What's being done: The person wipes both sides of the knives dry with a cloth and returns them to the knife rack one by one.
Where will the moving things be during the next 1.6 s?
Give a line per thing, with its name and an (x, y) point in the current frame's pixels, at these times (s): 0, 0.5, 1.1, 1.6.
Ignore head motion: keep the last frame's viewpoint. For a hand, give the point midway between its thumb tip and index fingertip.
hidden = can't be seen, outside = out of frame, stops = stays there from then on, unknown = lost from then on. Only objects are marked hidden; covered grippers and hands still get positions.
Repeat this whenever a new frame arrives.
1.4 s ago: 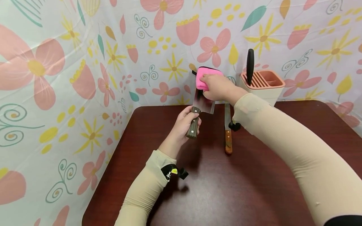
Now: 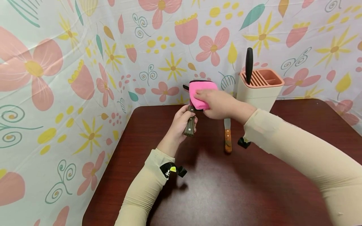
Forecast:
pink cloth with black trim: (202, 94) (203, 100) (205, 105) (211, 106)
right hand: (205, 102) (208, 109) (211, 114) (223, 109)

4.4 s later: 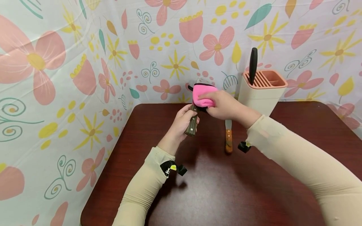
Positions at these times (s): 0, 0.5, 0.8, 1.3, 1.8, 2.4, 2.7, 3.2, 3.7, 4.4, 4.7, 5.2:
pink cloth with black trim: (204, 95) (204, 100) (205, 101) (207, 104) (218, 100) (197, 108) (197, 113) (198, 120) (197, 126) (212, 122) (222, 106) (206, 113)
left hand: (204, 109) (204, 110) (204, 109) (200, 105) (197, 104) (196, 103) (192, 104) (196, 110) (195, 106) (199, 106) (198, 106) (202, 107)
right hand: (209, 102) (211, 106) (214, 109) (220, 111) (224, 100) (201, 114) (203, 121) (204, 129) (204, 134) (222, 124) (231, 109) (210, 121)

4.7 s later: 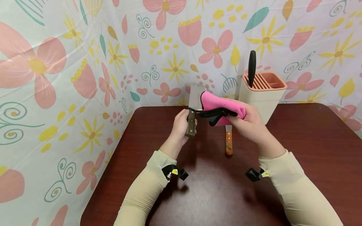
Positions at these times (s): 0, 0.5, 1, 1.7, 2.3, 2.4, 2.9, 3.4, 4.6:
steel cleaver with dark handle: (193, 106) (198, 108) (197, 103) (193, 105) (192, 106) (192, 106) (194, 107) (196, 107) (202, 108)
pink cloth with black trim: (221, 108) (205, 115) (201, 121) (198, 128) (198, 134) (198, 136) (202, 135) (219, 113) (210, 118)
left hand: (198, 109) (201, 109) (200, 109) (196, 109) (195, 109) (194, 108) (197, 109) (201, 111) (206, 113)
right hand: (230, 111) (209, 123) (206, 130) (204, 137) (206, 144) (206, 145) (211, 141) (228, 113) (211, 128)

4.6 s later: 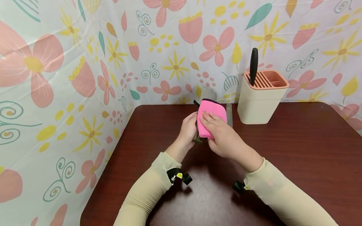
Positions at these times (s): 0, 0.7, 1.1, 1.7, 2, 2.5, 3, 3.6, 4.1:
steel cleaver with dark handle: (203, 107) (200, 103) (196, 104) (194, 104) (190, 104) stops
pink cloth with black trim: (211, 117) (206, 125) (203, 128) (199, 130) (199, 130) (202, 130) (204, 127) (220, 121) (232, 95)
left hand: (207, 112) (202, 114) (198, 113) (195, 108) (195, 110) (196, 108) (199, 109) (201, 111) (202, 112)
right hand: (211, 127) (205, 135) (201, 139) (198, 140) (200, 140) (204, 139) (210, 134) (228, 121) (240, 93)

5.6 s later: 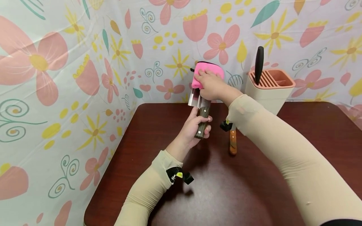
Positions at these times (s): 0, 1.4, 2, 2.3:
pink cloth with black trim: (207, 74) (199, 97) (200, 100) (204, 97)
right hand: (205, 81) (203, 105) (210, 108) (218, 99)

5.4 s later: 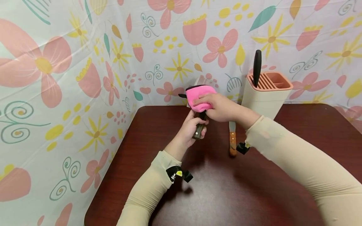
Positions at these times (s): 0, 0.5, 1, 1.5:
pink cloth with black trim: (200, 98) (201, 102) (213, 90) (213, 63)
right hand: (207, 106) (211, 109) (223, 89) (223, 62)

